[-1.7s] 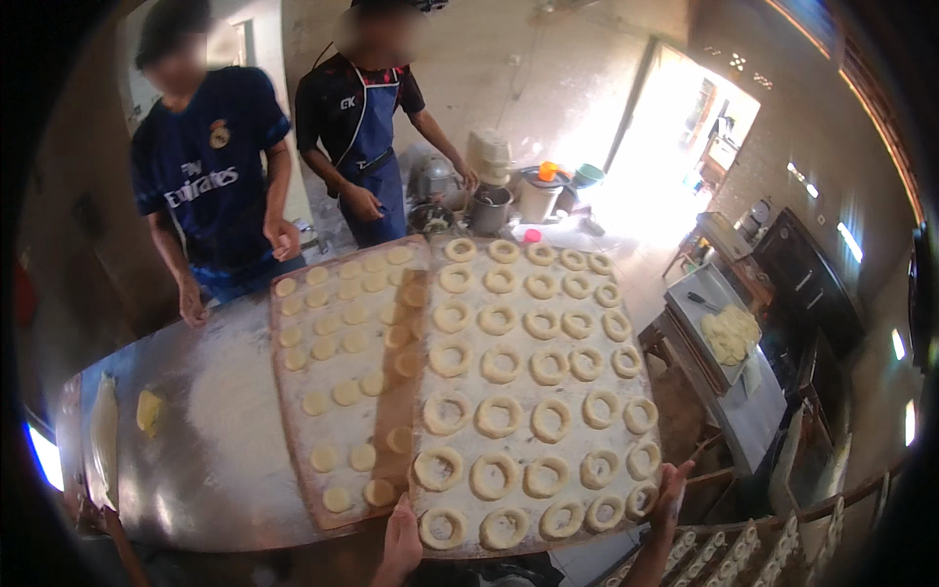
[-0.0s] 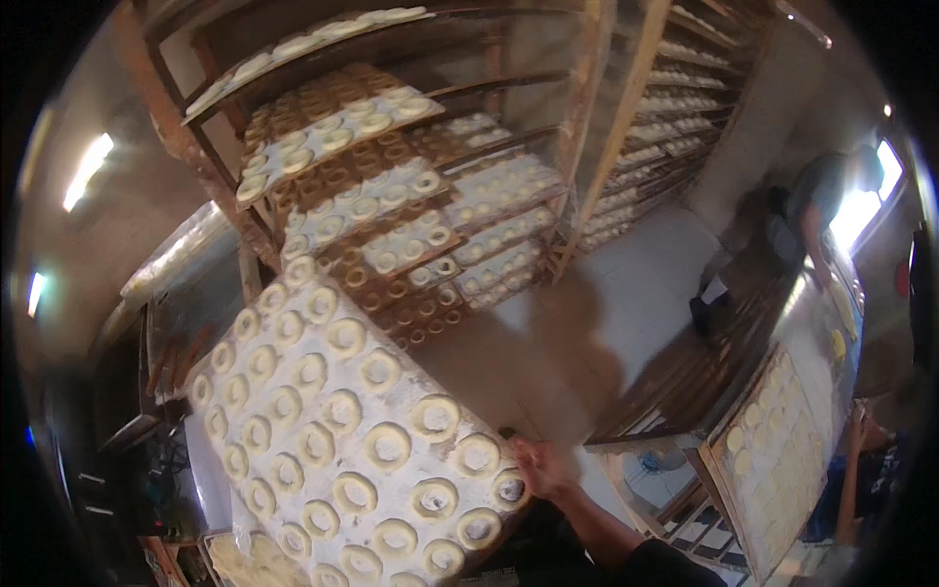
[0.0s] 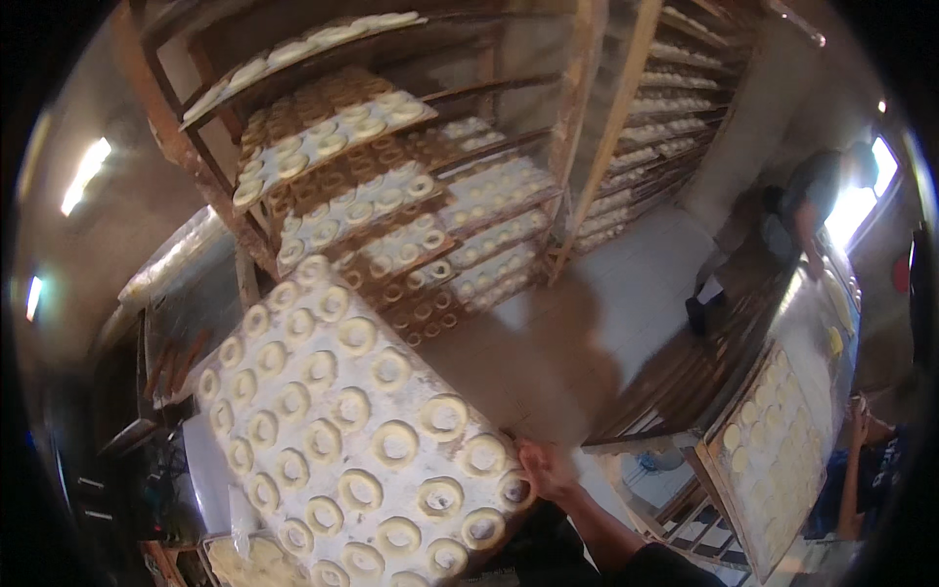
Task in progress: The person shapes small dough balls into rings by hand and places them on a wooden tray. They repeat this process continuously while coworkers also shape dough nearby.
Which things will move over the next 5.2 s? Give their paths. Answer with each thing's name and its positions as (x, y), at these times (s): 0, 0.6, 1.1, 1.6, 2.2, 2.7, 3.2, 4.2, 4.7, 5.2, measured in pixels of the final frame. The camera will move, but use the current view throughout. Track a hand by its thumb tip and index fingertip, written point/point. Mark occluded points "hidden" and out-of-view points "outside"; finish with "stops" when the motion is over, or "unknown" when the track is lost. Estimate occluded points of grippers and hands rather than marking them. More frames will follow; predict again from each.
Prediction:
wooden tray of dough rings: (355, 437) (609, 349) (691, 88) (603, 21) (529, 30) (499, 27) (476, 28) (473, 25) hidden hidden
small dough piece: (745, 485) (745, 485) (745, 485) (745, 485) (745, 485) (745, 485) (745, 485) (745, 485) (745, 485) (727, 448)
left hand: (387, 533)/(405, 494) (480, 520)/(496, 428) (857, 186)/(733, 86) outside (509, 19)/(497, 11) (448, 16)/(457, 17) (419, 16)/(430, 20) (400, 21)/(401, 31) (636, 178)/(636, 174) (775, 358)/(782, 355)
right hand: (518, 456)/(516, 461) (804, 386)/(765, 423) (858, 123)/(837, 169) (748, 42)/(731, 75) (661, 25)/(637, 34) (612, 37)/(599, 37) (571, 31)/(560, 32) (553, 30)/(534, 42) (672, 239)/(669, 241) (771, 369)/(778, 376)

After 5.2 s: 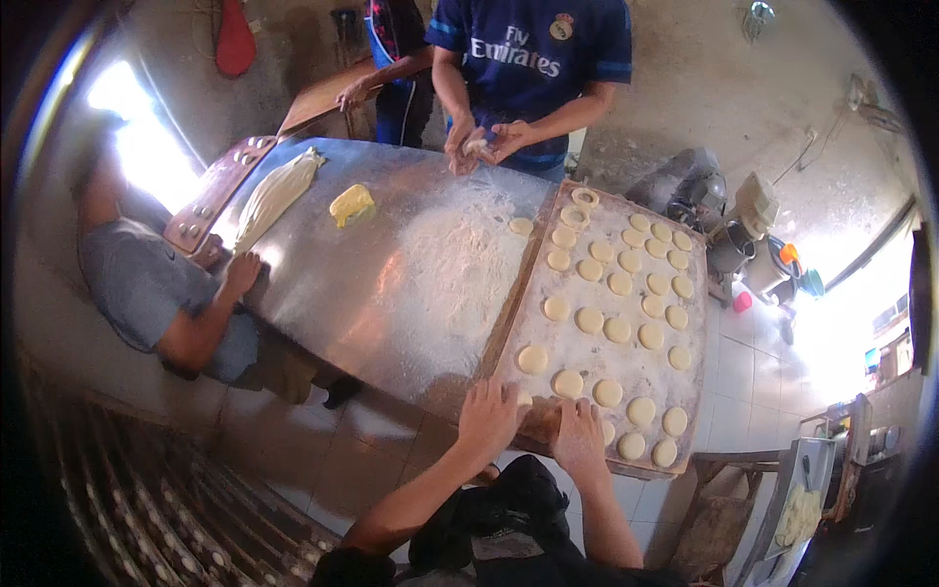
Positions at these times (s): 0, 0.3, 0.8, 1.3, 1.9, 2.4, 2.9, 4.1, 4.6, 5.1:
small dough piece: hidden (515, 362) (465, 295) (433, 294) (417, 298) (506, 366) (538, 378) (490, 373) stops
small dough piece: (521, 399) (460, 352) (442, 296) stops
small dough piece: (568, 384) (568, 384) (568, 384) (568, 384) (568, 384) (568, 384) (568, 384) (577, 385) (485, 277) (458, 281)
left hand: (521, 410)/(512, 397) (470, 363)/(461, 347) (451, 305)/(454, 296) (428, 303)/(435, 291) (393, 286)/(403, 258) (489, 331)/(495, 330) (523, 364)/(530, 360) (545, 365)/(540, 342) (462, 304)/(460, 286) (451, 287)/(455, 276)
right hand: (556, 421)/(565, 408) (515, 369)/(525, 355) (469, 303)/(480, 298) (437, 297)/(457, 279) (455, 278)/(455, 269) (506, 353)/(518, 315) (557, 374)/(546, 346) (571, 392)/(592, 385) (494, 281)/(502, 271) (462, 283)/(476, 267)

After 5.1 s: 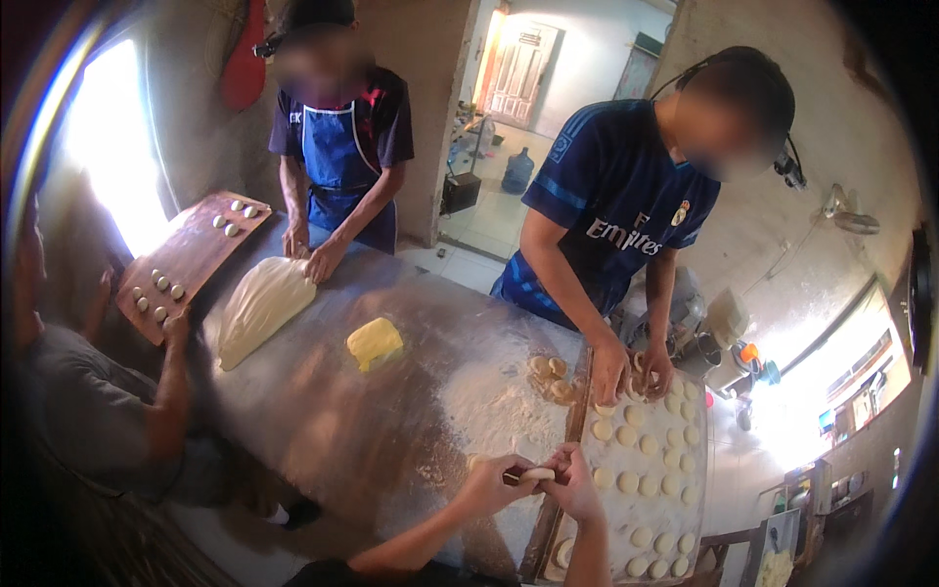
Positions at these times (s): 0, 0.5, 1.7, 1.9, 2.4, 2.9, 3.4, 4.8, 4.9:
small dough piece: (537, 474) (492, 483) (598, 526) (587, 521) (564, 504) stops
small dough piece: (641, 537) (641, 537) (641, 537) (641, 537) (641, 537) (621, 535) (484, 418) (468, 418) (468, 418)
small dough piece: (637, 566) (637, 566) (637, 566) (637, 566) (637, 566) (617, 565) (533, 453) (546, 516) (553, 518)
left hand: (534, 482)/(531, 467) (482, 481)/(490, 461) (591, 510)/(595, 499) (586, 497)/(588, 492) (558, 473)/(539, 450) (616, 537)/(617, 523) (487, 428)/(484, 412) (533, 489)/(529, 481) (547, 502)/(543, 494)
right hand: (536, 473)/(550, 458) (527, 474)/(514, 452) (641, 519)/(622, 493) (619, 506)/(605, 482) (578, 487)/(600, 467) (615, 567)/(624, 563) (531, 458)/(535, 446) (561, 507)/(558, 470) (581, 514)/(576, 477)

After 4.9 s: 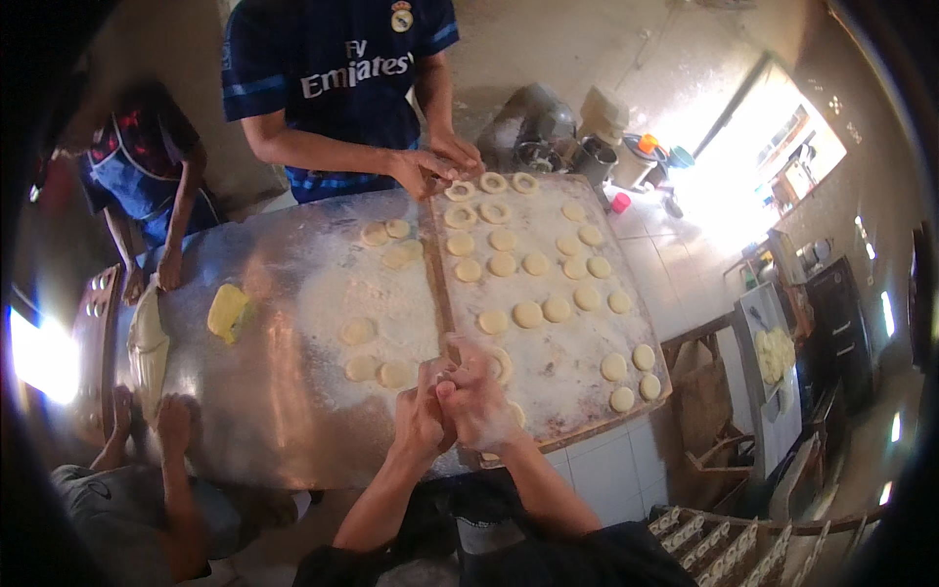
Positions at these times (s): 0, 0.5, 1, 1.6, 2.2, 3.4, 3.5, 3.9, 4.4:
small dough piece: (446, 399) (527, 407) (586, 409) (550, 411) stops
small dough piece: (615, 367) (615, 367) (615, 367) (615, 367) (615, 367) (430, 344) (385, 338) stops
small dough piece: (622, 398) (622, 398) (622, 398) (622, 398) (622, 398) (480, 337) (419, 316) (392, 324) (372, 383)
left hand: (444, 380)/(445, 371) (530, 385)/(531, 382) (556, 383)/(556, 386) (529, 400)/(508, 363) (535, 418)/(517, 370) (437, 339)/(424, 321) (397, 339)/(386, 322) (385, 330)/(381, 327) (370, 396)/(369, 380)
right hand: (483, 378)/(466, 337) (571, 395)/(546, 360) (595, 383)/(578, 350) (545, 398)/(560, 353) (546, 407)/(556, 358) (488, 343)/(486, 326) (427, 321)/(430, 306) (399, 323)/(406, 317) (371, 381)/(376, 361)

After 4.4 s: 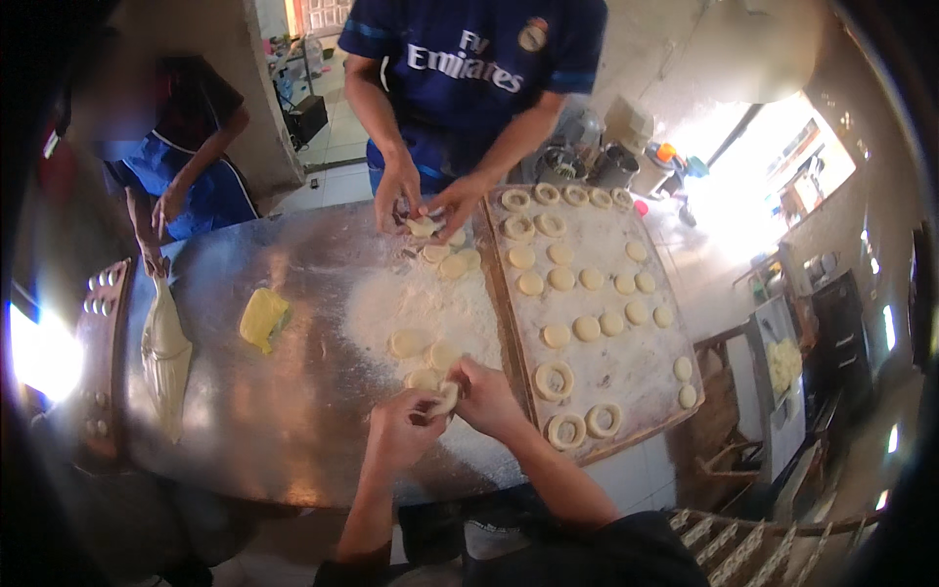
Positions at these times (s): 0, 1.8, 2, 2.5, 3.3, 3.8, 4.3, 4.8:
small dough piece: (443, 399) (613, 364) (603, 371) (584, 371) (597, 374) stops
small dough piece: (682, 368) (682, 368) (682, 368) (682, 368) (655, 347) (478, 393) (486, 406) (486, 406)
small dough piece: (687, 396) (687, 396) (687, 396) (687, 396) (679, 383) (476, 327) (466, 366) (515, 406)
left hand: (441, 412)/(438, 395) (610, 344)/(599, 338) (593, 338)/(572, 323) (575, 374)/(557, 338) (661, 356)/(658, 344) (491, 400)/(491, 384) (466, 374)/(458, 359) (496, 413)/(489, 398)
right hand: (441, 396)/(445, 375) (614, 345)/(595, 328) (604, 343)/(597, 321) (589, 370)/(591, 330) (676, 384)/(678, 363) (479, 320)/(483, 312) (469, 363)/(474, 337) (530, 372)/(510, 356)

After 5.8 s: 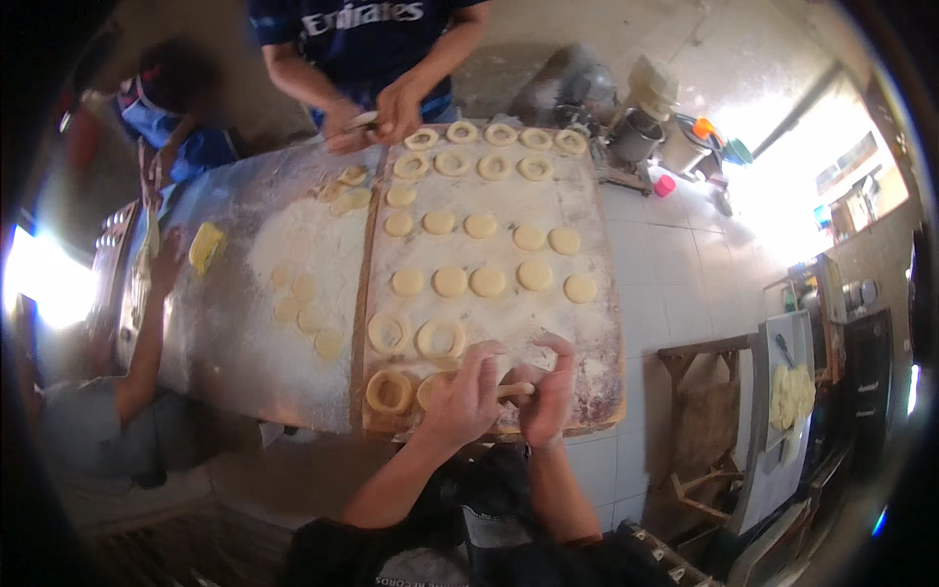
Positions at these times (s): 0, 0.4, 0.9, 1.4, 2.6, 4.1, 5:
small dough piece: (329, 343) (329, 343) (329, 343) (329, 343) (300, 351) (460, 356) (490, 333)
small dough piece: (514, 390) (525, 393) (505, 388) (512, 390) (493, 398) stops
left hand: (493, 362)/(499, 353) (517, 367)/(516, 352) (493, 398)/(480, 347) (496, 395)/(491, 349) (295, 363)/(296, 348) (451, 340)/(457, 325) (487, 337)/(470, 286)
right hand: (549, 376)/(538, 333) (530, 366)/(543, 326) (509, 394)/(538, 344) (513, 390)/(545, 347) (294, 344)/(309, 314) (457, 362)/(472, 305) (498, 332)/(524, 285)

